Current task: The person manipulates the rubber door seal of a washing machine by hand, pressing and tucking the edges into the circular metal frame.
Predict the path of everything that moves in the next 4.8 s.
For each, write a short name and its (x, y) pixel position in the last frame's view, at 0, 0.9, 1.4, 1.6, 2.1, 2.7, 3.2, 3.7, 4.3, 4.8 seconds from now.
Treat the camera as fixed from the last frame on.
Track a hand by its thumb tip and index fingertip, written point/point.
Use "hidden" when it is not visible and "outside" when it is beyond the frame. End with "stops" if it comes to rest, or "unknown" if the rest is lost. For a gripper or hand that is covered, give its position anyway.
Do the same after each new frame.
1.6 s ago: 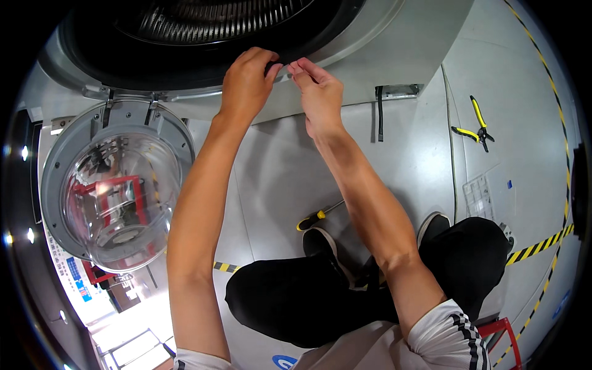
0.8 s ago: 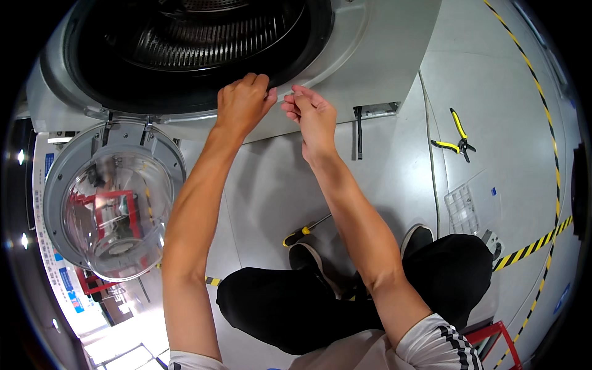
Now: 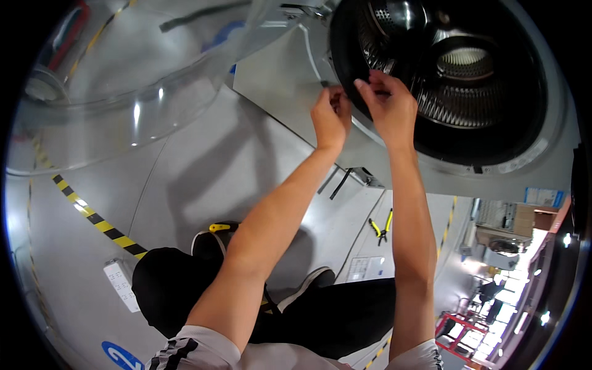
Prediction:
left hand: (341, 96)/(340, 92) (349, 101)/(352, 99) (351, 102)/(351, 101) (350, 103)/(349, 105) (344, 100)/(343, 100) (337, 81)/(337, 81) stops
right hand: (359, 83)/(371, 74) (341, 78)/(355, 70) (340, 77)/(354, 69) (346, 80)/(354, 70) (356, 92)/(360, 83) (356, 91)/(359, 84) (357, 90)/(360, 84) (348, 88)/(356, 70) (352, 85)/(354, 66) (353, 85)/(355, 67)

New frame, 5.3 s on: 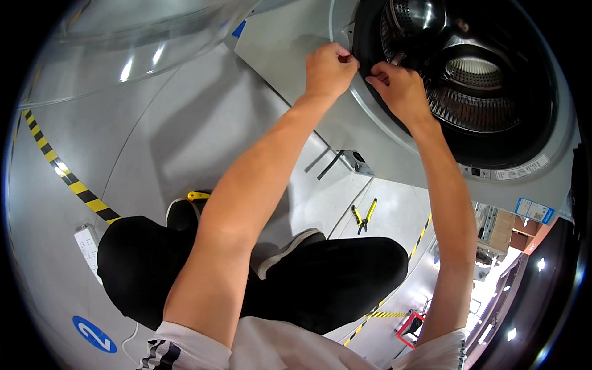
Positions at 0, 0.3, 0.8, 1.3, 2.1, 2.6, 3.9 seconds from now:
black rubber door seal: (368, 84) (368, 83) (367, 75) (366, 75) (367, 74) stops
left hand: (348, 58)/(345, 58) (350, 59)/(347, 61) (349, 54)/(351, 51) (350, 54)/(350, 49) (348, 48)/(343, 47) (347, 50)/(348, 43) (349, 46)/(346, 42)
right hand: (371, 78)/(375, 72) (370, 79)/(375, 74) (354, 45)/(371, 51) (358, 45)/(370, 50) (369, 54)/(378, 62) (354, 35)/(369, 46) (361, 38)/(371, 46)

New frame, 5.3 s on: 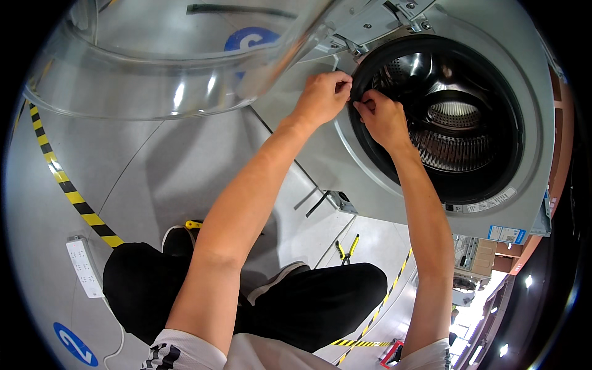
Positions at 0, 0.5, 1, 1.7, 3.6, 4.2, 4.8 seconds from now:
right hand: (358, 105)/(363, 102) (355, 81)/(367, 90) (358, 85)/(367, 90) (358, 87)/(363, 91) (358, 91)/(365, 100) (364, 74)/(372, 86) (366, 80)/(371, 87)

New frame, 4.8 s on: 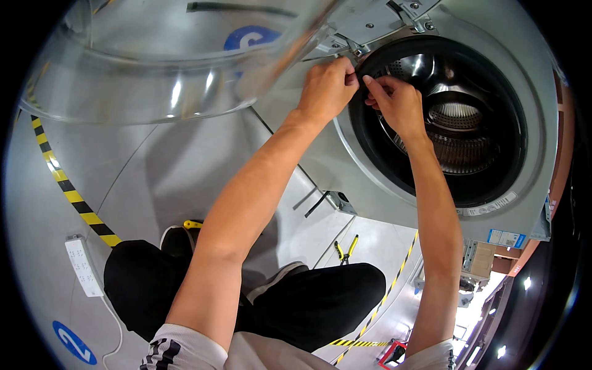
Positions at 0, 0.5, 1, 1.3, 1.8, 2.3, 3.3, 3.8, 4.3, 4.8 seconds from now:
black rubber door seal: (356, 124) (356, 124) (358, 123) (361, 123) (359, 123) (359, 123) (355, 120) (396, 160) stops
left hand: (351, 76)/(348, 71) (349, 75)/(349, 71) (356, 79)/(353, 73) (358, 78)/(355, 72) (360, 72)/(355, 68) (364, 71)/(365, 62) (360, 64)/(355, 63) (308, 132)/(295, 126) (198, 229)/(198, 216) (241, 241)/(239, 233)
right hand: (367, 80)/(371, 87) (365, 77)/(371, 82) (367, 70)/(374, 84) (367, 61)/(374, 79) (373, 69)/(372, 77) (374, 69)/(374, 78) (372, 69)/(373, 78) (276, 229)/(278, 221) (270, 238)/(270, 234) (330, 289)/(329, 288)

